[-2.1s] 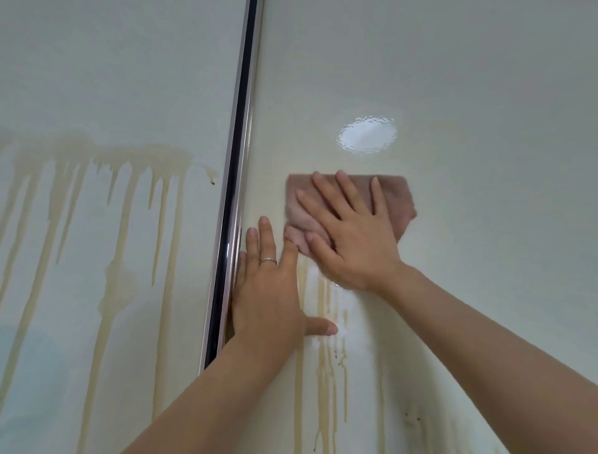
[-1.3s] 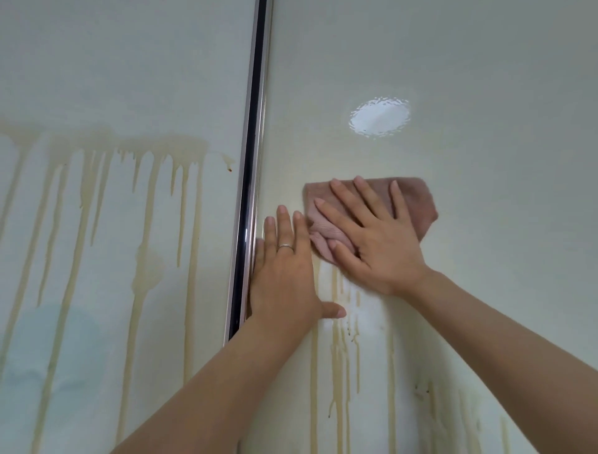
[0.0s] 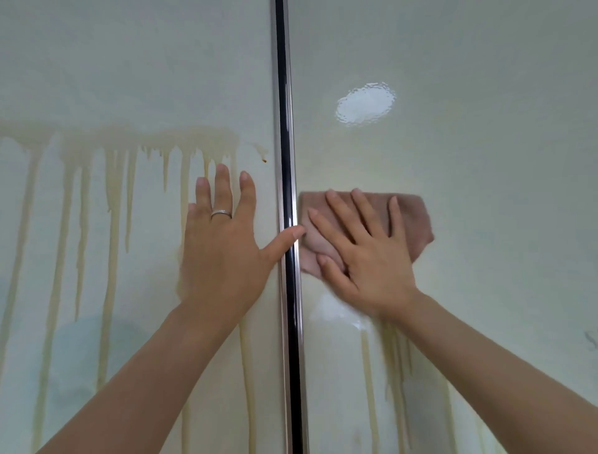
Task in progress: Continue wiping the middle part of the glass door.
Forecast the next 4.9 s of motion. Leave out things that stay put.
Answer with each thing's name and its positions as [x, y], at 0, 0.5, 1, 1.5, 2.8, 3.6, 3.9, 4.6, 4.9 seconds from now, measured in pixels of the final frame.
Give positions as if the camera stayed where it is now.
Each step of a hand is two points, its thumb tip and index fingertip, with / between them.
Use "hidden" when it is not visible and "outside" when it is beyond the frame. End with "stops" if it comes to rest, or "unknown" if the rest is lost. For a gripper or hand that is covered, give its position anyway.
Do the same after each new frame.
pink cleaning cloth: [364, 232] [388, 254] [397, 283] [392, 287] [374, 307] [397, 364] outside [413, 389] [408, 404]
left hand: [300, 226]/[243, 161] [304, 236]/[245, 172] [307, 375]/[256, 293] [314, 370]/[256, 291] [320, 368]/[252, 289] [340, 426]/[275, 344] [333, 426]/[283, 345] [314, 421]/[272, 347] [315, 421]/[271, 345]
right hand: [320, 247]/[314, 205] [347, 274]/[337, 231] [351, 293]/[351, 247] [344, 299]/[348, 253] [329, 333]/[324, 296] [351, 380]/[349, 328] outside/[353, 423] [366, 402]/[363, 346] [362, 423]/[354, 366]

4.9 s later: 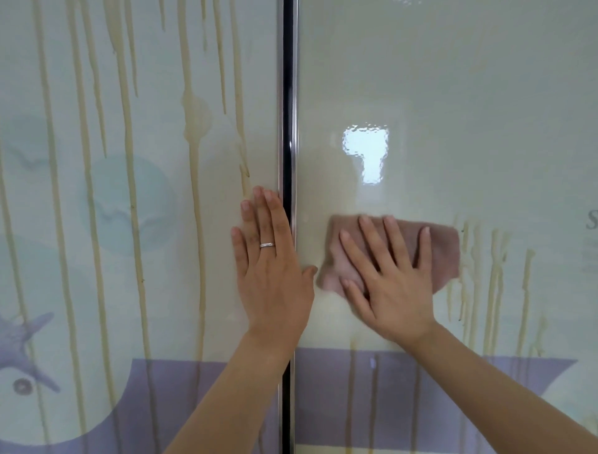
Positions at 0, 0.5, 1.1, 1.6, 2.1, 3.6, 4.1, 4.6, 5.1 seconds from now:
pink cleaning cloth: [389, 255] [393, 238] [382, 300] [405, 295] [415, 294] [492, 326] [502, 353] [490, 339] [494, 335]
left hand: [309, 264]/[269, 189] [308, 265]/[269, 191] [308, 268]/[263, 196] [309, 264]/[267, 195] [308, 266]/[270, 193] [407, 277]/[363, 199] [408, 289]/[350, 219] [401, 320]/[336, 260] [402, 321]/[333, 261]
right hand: [347, 266]/[347, 224] [350, 243]/[355, 202] [338, 317]/[335, 276] [359, 308]/[361, 265] [369, 304]/[371, 260] [438, 339]/[438, 294] [448, 362]/[449, 319] [439, 357]/[437, 311] [445, 353]/[436, 308]

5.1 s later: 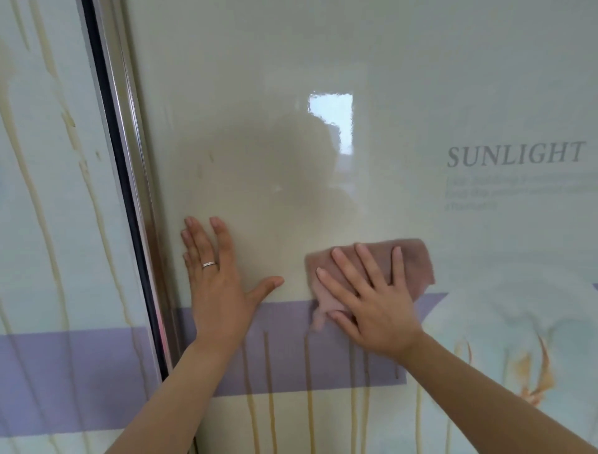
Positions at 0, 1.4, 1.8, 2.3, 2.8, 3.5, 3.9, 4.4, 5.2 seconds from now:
pink cleaning cloth: [370, 277] [313, 292] [306, 269] [318, 200] [261, 155] [327, 294] [323, 317] [331, 343] [350, 307]
left hand: [281, 272]/[212, 218] [260, 308]/[216, 243] [261, 306]/[216, 242] [264, 316]/[217, 243] [262, 317]/[217, 242] [259, 309]/[217, 245] [267, 351]/[226, 291] [266, 351]/[227, 290] [272, 351]/[229, 292]
right hand: [327, 298]/[319, 257] [278, 319]/[263, 282] [268, 290]/[257, 251] [271, 219]/[268, 173] [220, 175]/[214, 133] [290, 314]/[281, 278] [284, 337]/[277, 300] [297, 364]/[288, 327] [307, 315]/[319, 274]

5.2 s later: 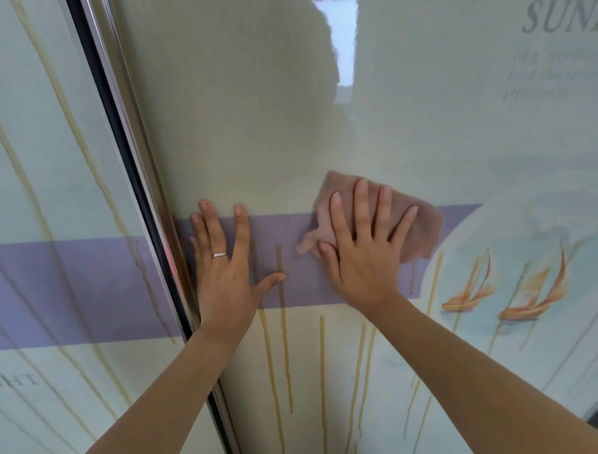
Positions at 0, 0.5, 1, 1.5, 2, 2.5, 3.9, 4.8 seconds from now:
pink cleaning cloth: [374, 219] [405, 239] [404, 263] [463, 247] [578, 237] [573, 248] outside outside
left hand: [286, 267]/[235, 205] [338, 263]/[308, 191] [337, 265]/[307, 192] [352, 270]/[337, 196] [437, 255]/[431, 183] [452, 251]/[428, 184] [544, 254]/[542, 184] [559, 253]/[537, 191]
right hand: [324, 229]/[340, 184] [360, 244]/[392, 203] [370, 256]/[403, 228] [431, 234]/[471, 207] [557, 219]/outside [559, 223]/[596, 217] outside [554, 252]/[557, 217]

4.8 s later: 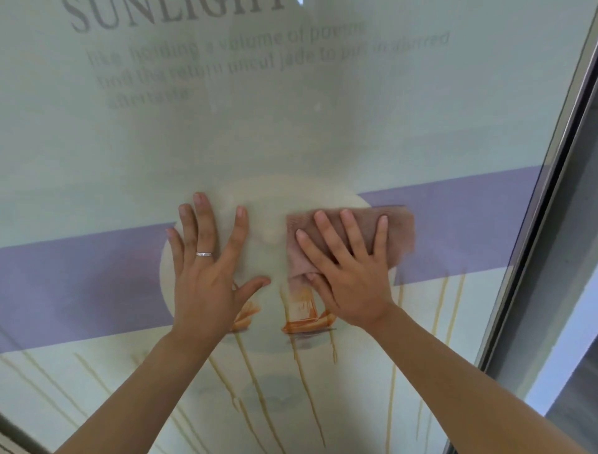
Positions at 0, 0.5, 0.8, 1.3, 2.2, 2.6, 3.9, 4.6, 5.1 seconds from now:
pink cleaning cloth: [349, 243] [333, 269] [324, 303] [312, 307] [327, 300] [327, 293] [414, 284] [379, 315] [356, 327]
left hand: [275, 266]/[240, 200] [268, 327]/[241, 271] [267, 326]/[238, 291] [265, 328]/[237, 292] [265, 327]/[238, 292] [265, 326]/[237, 293] [305, 323]/[269, 289] [306, 325]/[276, 288] [306, 329]/[276, 290]
right hand: [306, 260]/[300, 222] [293, 278]/[287, 241] [287, 313]/[282, 279] [274, 319]/[270, 282] [293, 308]/[287, 269] [290, 302]/[284, 261] [374, 285]/[396, 247] [344, 325]/[338, 294] [322, 340]/[315, 310]

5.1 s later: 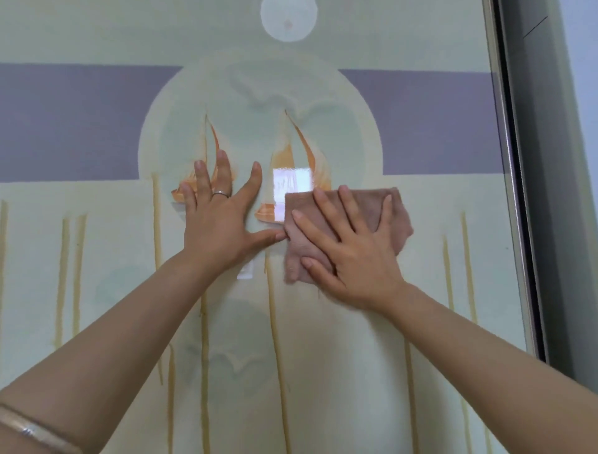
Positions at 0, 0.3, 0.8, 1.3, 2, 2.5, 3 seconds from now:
pink cleaning cloth: [346, 231] [351, 240] [358, 253] [361, 265] [377, 232] [400, 212] [412, 209]
left hand: [285, 228]/[257, 155] [281, 283]/[246, 201] [281, 285]/[252, 206] [282, 284]/[253, 206] [283, 282]/[247, 207] [283, 283]/[249, 209] [283, 283]/[241, 206]
right hand: [303, 249]/[297, 208] [307, 256]/[310, 211] [315, 267]/[317, 224] [321, 273]/[325, 231] [338, 240]/[350, 195] [359, 213]/[375, 173] [372, 203]/[393, 163]

